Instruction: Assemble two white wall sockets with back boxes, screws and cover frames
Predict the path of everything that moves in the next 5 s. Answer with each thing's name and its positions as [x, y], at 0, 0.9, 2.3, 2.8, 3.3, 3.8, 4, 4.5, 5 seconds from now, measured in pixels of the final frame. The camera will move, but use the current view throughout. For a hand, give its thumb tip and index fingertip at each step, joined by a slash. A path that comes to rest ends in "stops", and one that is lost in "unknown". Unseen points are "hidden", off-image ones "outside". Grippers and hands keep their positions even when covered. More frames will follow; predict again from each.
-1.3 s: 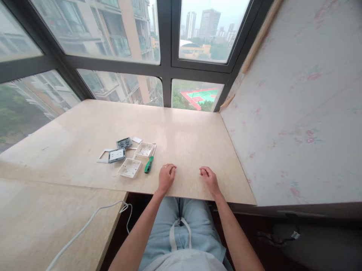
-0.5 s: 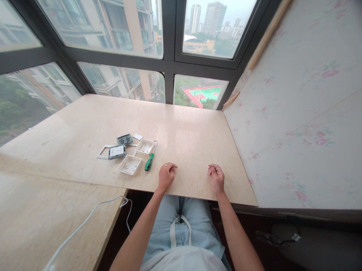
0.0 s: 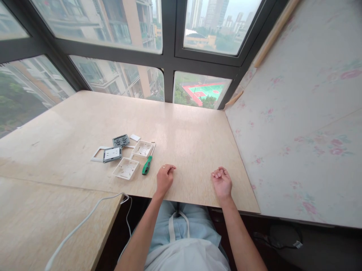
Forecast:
white plastic back box: [126, 169] [126, 169] [126, 169] [126, 169] [126, 169] [126, 169] [126, 169] [126, 171] [148, 162]
left hand: [171, 169]/[175, 169] [173, 168]/[176, 168] [197, 177]/[197, 177] [198, 177]/[195, 179] [191, 172]/[189, 175] [119, 178]/[127, 178] [113, 177]/[115, 178] [133, 176]/[111, 169] [156, 169]/[135, 162]
right hand: [220, 170]/[219, 169] [214, 168]/[214, 166] [201, 176]/[200, 173] [202, 177]/[201, 174] [201, 176]/[201, 173] [199, 176]/[199, 174] [199, 176]/[200, 173] stops

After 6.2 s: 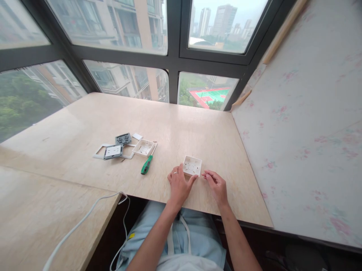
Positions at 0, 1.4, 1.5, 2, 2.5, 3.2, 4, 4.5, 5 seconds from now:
white plastic back box: [192, 166] hidden hidden hidden [189, 169] [189, 169] [189, 169] [191, 167] [189, 174]
grey socket module with white face: [113, 151] [113, 151] [113, 152] [124, 150] [183, 155] [212, 167] [210, 170] [214, 165] [193, 169]
left hand: [194, 174]/[184, 164] [178, 176]/[179, 178] [177, 176]/[179, 179] [178, 175]/[179, 180] [179, 178]/[181, 179] [179, 177]/[181, 180] [180, 176]/[179, 169] [189, 175]/[189, 153] [193, 181]/[187, 158]
right hand: [207, 174]/[204, 172] [115, 162]/[108, 145] [116, 161]/[109, 144] [121, 158]/[123, 138] [187, 160]/[183, 144] [226, 164]/[203, 160] [222, 169]/[204, 161] [221, 161]/[211, 155] [188, 167]/[196, 161]

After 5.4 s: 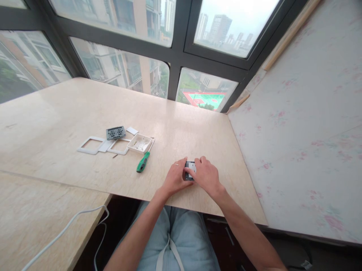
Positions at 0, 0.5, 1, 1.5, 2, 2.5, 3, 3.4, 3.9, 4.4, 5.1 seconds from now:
white plastic back box: [188, 174] [195, 173] [196, 174] [197, 174] [196, 174] [196, 175] [195, 179] stops
grey socket module with white face: [190, 170] [195, 171] [196, 172] [196, 172] [196, 172] [196, 173] [195, 176] stops
left hand: [194, 182]/[188, 158] [194, 182]/[189, 158] [195, 184]/[192, 160] [195, 183]/[191, 159] [195, 183]/[192, 160] [195, 183]/[192, 161] [194, 188]/[193, 164] [195, 191]/[192, 161] [169, 163]/[168, 160] [109, 157]/[105, 150] [109, 159]/[113, 160]
right hand: [186, 167]/[196, 164] [198, 184]/[195, 161] [201, 184]/[199, 165] [201, 184]/[200, 164] [202, 183]/[200, 165] [202, 183]/[200, 165] [202, 188]/[200, 168] [202, 190]/[202, 165] [209, 177]/[204, 164] [208, 171]/[204, 167] [208, 172]/[204, 167]

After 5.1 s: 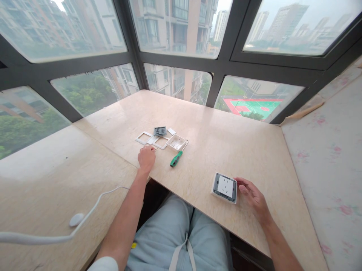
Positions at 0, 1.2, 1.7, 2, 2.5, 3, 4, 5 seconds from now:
small metal screw: [154, 149] [236, 183] [238, 186] [237, 187] [235, 188] hidden hidden hidden
left hand: [153, 150]/[155, 151] [235, 181]/[239, 184] [236, 183]/[240, 188] [234, 183]/[238, 189] [234, 187]/[236, 192] [229, 181]/[234, 179] [222, 195]/[223, 172] [222, 199]/[222, 174]
right hand: [240, 186]/[236, 180] [230, 208]/[234, 176] [230, 203]/[234, 176] [229, 202]/[234, 175] [229, 202]/[234, 175] [229, 202]/[234, 175] [235, 185]/[232, 177] [216, 146]/[212, 146]

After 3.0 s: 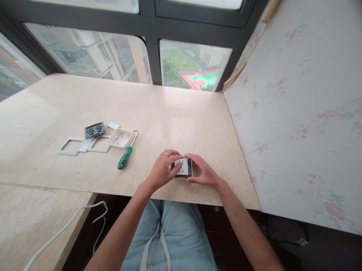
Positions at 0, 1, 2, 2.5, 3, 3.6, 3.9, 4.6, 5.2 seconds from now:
small metal screw: [135, 130] [135, 130] hidden hidden hidden [174, 140] [180, 154] [174, 164] [171, 165]
left hand: [181, 163]/[186, 158] [179, 178]/[177, 155] [180, 182]/[176, 157] [180, 183]/[177, 162] [180, 182]/[176, 157] [178, 181]/[176, 155] stops
right hand: [186, 182]/[186, 154] [188, 164]/[186, 156] [160, 131]/[159, 132] [135, 130]/[134, 133] [144, 130]/[142, 131] [174, 140]/[173, 135] [181, 155]/[181, 146] [176, 164]/[172, 162] [175, 166]/[169, 168]

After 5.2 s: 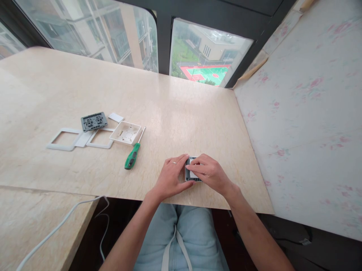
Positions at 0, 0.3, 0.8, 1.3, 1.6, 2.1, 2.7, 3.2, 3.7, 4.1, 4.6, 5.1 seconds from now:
white plastic back box: [192, 172] [191, 173] [192, 172] [194, 172] [196, 171] [197, 173] [195, 172] [195, 172] [196, 171] [199, 172] stops
green-handled screwdriver: [133, 155] [133, 155] [133, 155] [133, 155] [133, 155] [133, 155] [131, 156] [122, 159] [180, 148] [213, 148] [213, 147] [217, 150]
left hand: [195, 182]/[191, 156] [195, 181]/[191, 156] [195, 182]/[191, 156] [194, 182]/[191, 156] [195, 183]/[191, 155] [192, 179]/[184, 153] [133, 164]/[126, 160] [110, 166]/[105, 163] [175, 133]/[181, 128] [216, 135]/[218, 134] [215, 134]/[218, 135] [221, 140]/[223, 139]
right hand: [192, 168]/[185, 170] [192, 170]/[184, 172] [192, 169]/[190, 172] [195, 168]/[190, 169] [210, 166]/[206, 159] [201, 186]/[205, 155] [200, 180]/[205, 156] [200, 181]/[204, 156] [203, 181]/[207, 157] [204, 181]/[203, 162] stops

